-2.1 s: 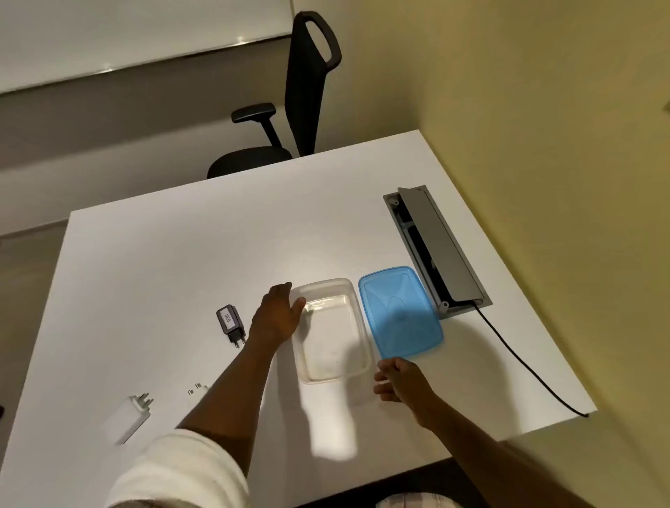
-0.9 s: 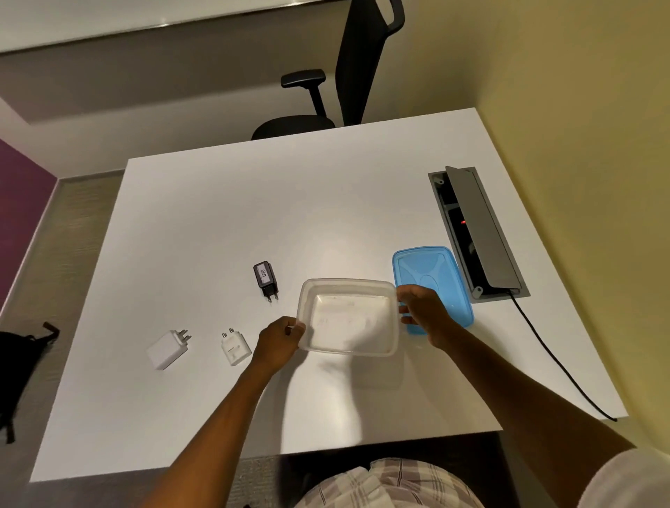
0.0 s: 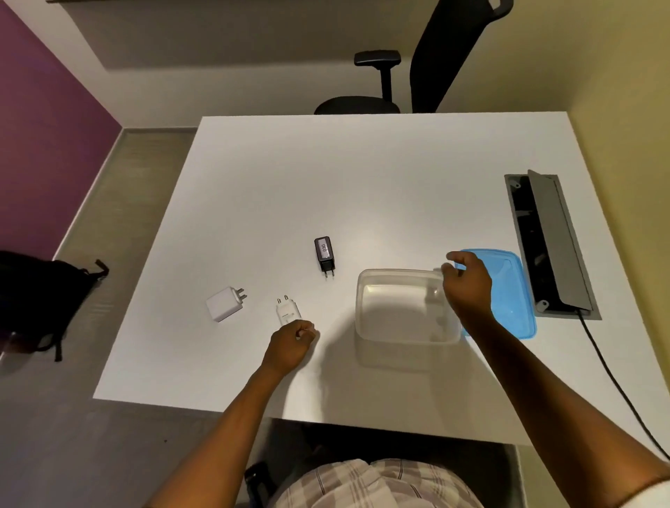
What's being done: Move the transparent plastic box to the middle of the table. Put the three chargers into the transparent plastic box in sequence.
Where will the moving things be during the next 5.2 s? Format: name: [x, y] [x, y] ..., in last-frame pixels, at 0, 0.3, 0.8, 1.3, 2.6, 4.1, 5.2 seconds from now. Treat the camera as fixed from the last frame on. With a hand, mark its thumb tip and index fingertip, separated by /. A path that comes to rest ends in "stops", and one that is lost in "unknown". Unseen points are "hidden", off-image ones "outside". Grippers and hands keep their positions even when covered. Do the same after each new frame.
large white charger: [224, 304] [224, 304] [224, 304] [219, 307] [374, 300] [358, 300] [358, 300]
left hand: [310, 332]/[311, 333] [257, 343]/[259, 352] [202, 345]/[193, 325] [210, 351]/[190, 323] [286, 339]/[263, 318] [279, 343]/[260, 319] [278, 341]/[259, 319]
right hand: [445, 265]/[445, 256] [352, 277]/[351, 266] [230, 314]/[249, 298] [199, 318]/[232, 287] [372, 324]/[381, 282] [367, 320]/[363, 288] [341, 327]/[330, 310]

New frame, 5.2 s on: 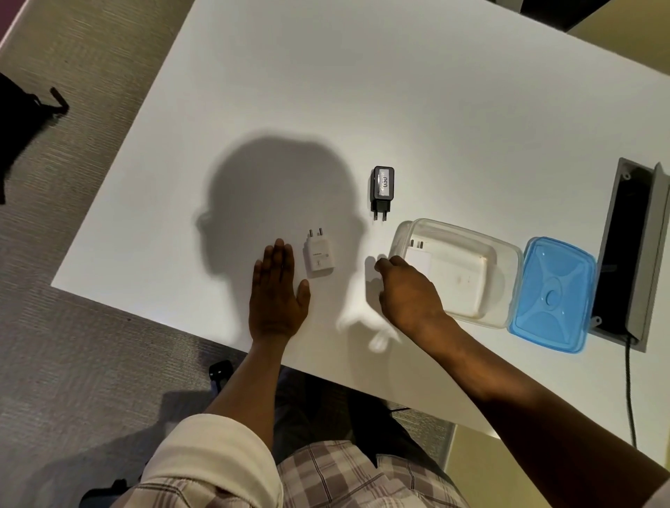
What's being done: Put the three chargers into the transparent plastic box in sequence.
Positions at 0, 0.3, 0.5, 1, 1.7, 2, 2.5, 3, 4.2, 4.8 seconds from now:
small white charger: [319, 252] [319, 252] [313, 254] [322, 258] [456, 271] [441, 271] stops
black charger: [382, 189] [382, 189] [382, 189] [382, 189] [382, 189] [382, 189] [382, 189] [382, 191] [479, 212] [479, 278]
left hand: [301, 281]/[283, 249] [302, 281]/[283, 248] [302, 279]/[282, 249] [302, 280]/[283, 248] [301, 283]/[282, 247] [300, 282]/[283, 246] [301, 282]/[282, 247] [302, 281]/[282, 246] [329, 265]/[317, 230] [372, 259]/[365, 222]
right hand: [391, 293]/[381, 268] [355, 281]/[357, 254] [320, 279]/[317, 233] [328, 282]/[329, 238] [456, 295]/[471, 256] [441, 293]/[452, 257] [456, 288]/[462, 255] [415, 194]/[383, 171] [469, 228]/[497, 198] [475, 285]/[491, 261]

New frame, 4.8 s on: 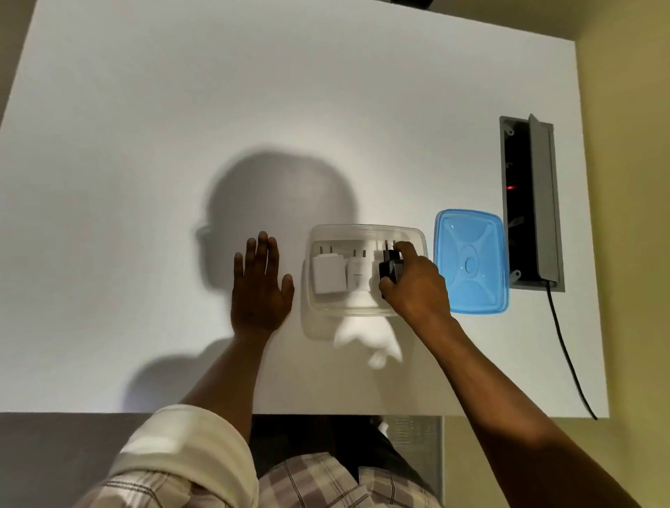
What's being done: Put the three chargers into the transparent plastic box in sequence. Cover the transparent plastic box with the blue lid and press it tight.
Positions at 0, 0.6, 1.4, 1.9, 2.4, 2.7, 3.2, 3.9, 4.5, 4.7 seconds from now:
blue plastic lid: [471, 262] [471, 262] [471, 262] [471, 262] [524, 265] [507, 265] [543, 234] [489, 252] [413, 291] [410, 293]
left hand: [285, 277]/[267, 242] [284, 277]/[266, 242] [277, 272]/[267, 243] [381, 175]/[384, 191] [456, 207]/[449, 203] [460, 219]/[441, 217] [468, 187]/[448, 184] [370, 189]/[373, 182] [328, 268]/[330, 230] [332, 275]/[335, 236]
right hand: [384, 277]/[395, 249] [377, 275]/[388, 253] [418, 264]/[431, 245] [502, 264]/[508, 254] [514, 313]/[517, 314] [506, 306]/[507, 308] [531, 273]/[529, 275] [489, 277]/[488, 273] [426, 319]/[439, 298] [421, 320]/[434, 299]

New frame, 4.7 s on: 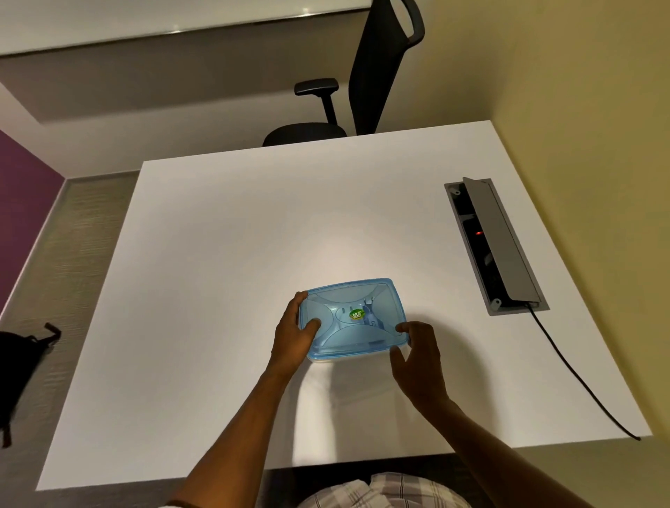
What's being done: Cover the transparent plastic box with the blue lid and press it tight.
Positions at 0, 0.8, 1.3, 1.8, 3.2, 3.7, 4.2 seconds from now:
left hand: [315, 325]/[312, 295] [321, 330]/[300, 301] [316, 324]/[299, 301] [321, 323]/[301, 299] [345, 318]/[317, 289] [345, 322]/[317, 292] [345, 319]/[317, 286]
right hand: [395, 350]/[400, 329] [394, 351]/[397, 331] [391, 350]/[393, 330] [396, 352]/[399, 331] [366, 318]/[380, 286] stops

